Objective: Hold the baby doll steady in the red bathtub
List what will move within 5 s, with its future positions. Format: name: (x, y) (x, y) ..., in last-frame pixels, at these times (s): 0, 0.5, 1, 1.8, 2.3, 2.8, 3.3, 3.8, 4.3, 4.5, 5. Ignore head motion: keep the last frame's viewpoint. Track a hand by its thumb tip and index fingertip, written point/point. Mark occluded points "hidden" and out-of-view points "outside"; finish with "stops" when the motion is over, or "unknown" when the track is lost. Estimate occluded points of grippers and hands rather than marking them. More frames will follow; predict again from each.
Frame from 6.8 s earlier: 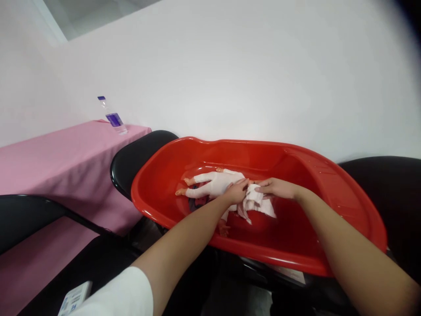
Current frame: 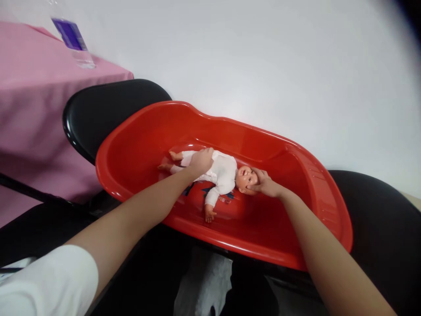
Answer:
white washcloth: (200, 163) (196, 160) (209, 160) (182, 159) (198, 158) (203, 159) (208, 159) (183, 159) (179, 157) stops
left hand: (213, 161)/(216, 157) (214, 165)/(215, 155) (226, 172)/(231, 164) (203, 156)/(203, 149) (216, 168)/(221, 159) unknown

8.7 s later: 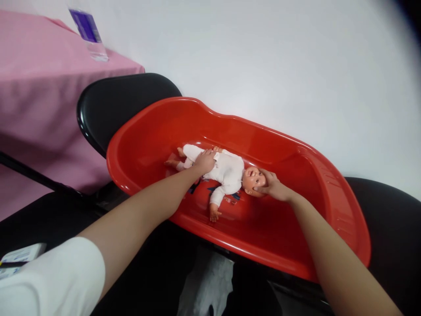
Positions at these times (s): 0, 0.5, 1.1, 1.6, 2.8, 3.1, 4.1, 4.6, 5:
white washcloth: (195, 154) (217, 158) (212, 155) (196, 154) (203, 154) stops
left hand: (214, 160)/(216, 152) (230, 174)/(238, 167) (225, 171)/(234, 164) (213, 161)/(215, 152) (218, 165)/(224, 156) stops

